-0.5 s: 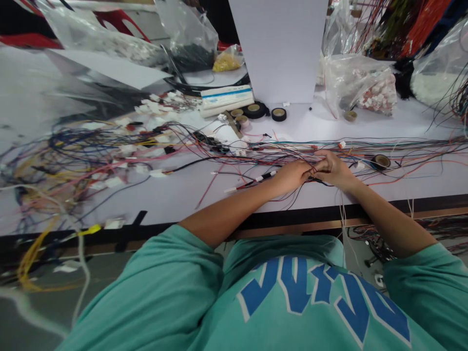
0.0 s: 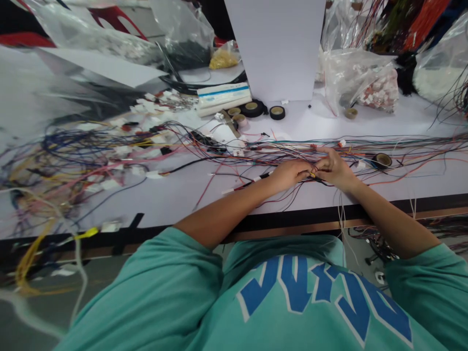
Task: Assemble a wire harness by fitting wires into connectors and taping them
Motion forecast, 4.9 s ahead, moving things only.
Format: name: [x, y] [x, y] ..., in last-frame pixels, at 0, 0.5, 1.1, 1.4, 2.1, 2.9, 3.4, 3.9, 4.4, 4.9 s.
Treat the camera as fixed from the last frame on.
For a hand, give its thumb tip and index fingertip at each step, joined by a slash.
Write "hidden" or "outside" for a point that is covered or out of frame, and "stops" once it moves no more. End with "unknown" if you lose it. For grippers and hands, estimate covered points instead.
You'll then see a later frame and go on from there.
left hand: [308, 173]/[313, 175] [307, 176]/[308, 180] [305, 171]/[313, 171] [308, 173]/[319, 170] [291, 177]/[289, 180] [294, 170]/[292, 174] [291, 159]/[290, 158] [325, 160]/[324, 165] [292, 155]/[287, 157] [300, 156]/[297, 157]
right hand: [314, 174]/[315, 152] [314, 174]/[313, 166] [313, 180]/[315, 183] [314, 185]/[313, 189] [316, 183]/[317, 185] [322, 174]/[327, 177] [323, 175]/[329, 178] [324, 176]/[330, 176] [322, 179]/[326, 178] [315, 163]/[314, 168]

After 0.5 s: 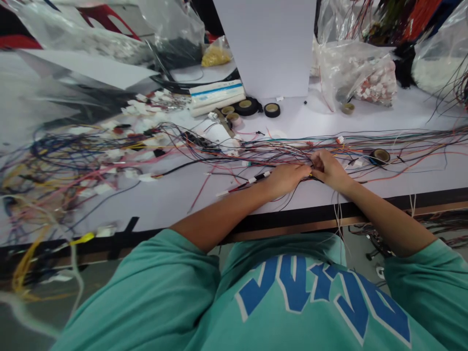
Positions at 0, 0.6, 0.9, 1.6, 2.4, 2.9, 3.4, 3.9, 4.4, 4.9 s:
multicolored wire harness with connectors: [307, 162] [307, 167] [308, 168] [303, 171] [305, 165] [304, 165] [309, 172] [303, 165] [299, 169] [302, 164]
long thin yellow wire: hidden hidden hidden hidden hidden hidden hidden hidden [305, 154] [366, 140]
left hand: [304, 174]/[305, 178] [302, 169]/[309, 169] [305, 171]/[316, 167] [287, 176]/[285, 179] [290, 168]/[288, 173] [286, 157]/[286, 157] [321, 158]/[320, 163] [288, 153]/[283, 155] [296, 154]/[293, 155] [292, 152]/[287, 156]
right hand: [310, 172]/[309, 164] [309, 178]/[312, 181] [310, 183]/[310, 188] [312, 182]/[314, 184] [319, 172]/[324, 175] [319, 173]/[327, 176] [321, 174]/[327, 174] [319, 177]/[323, 176] [309, 161]/[310, 166] [364, 145]/[355, 150]

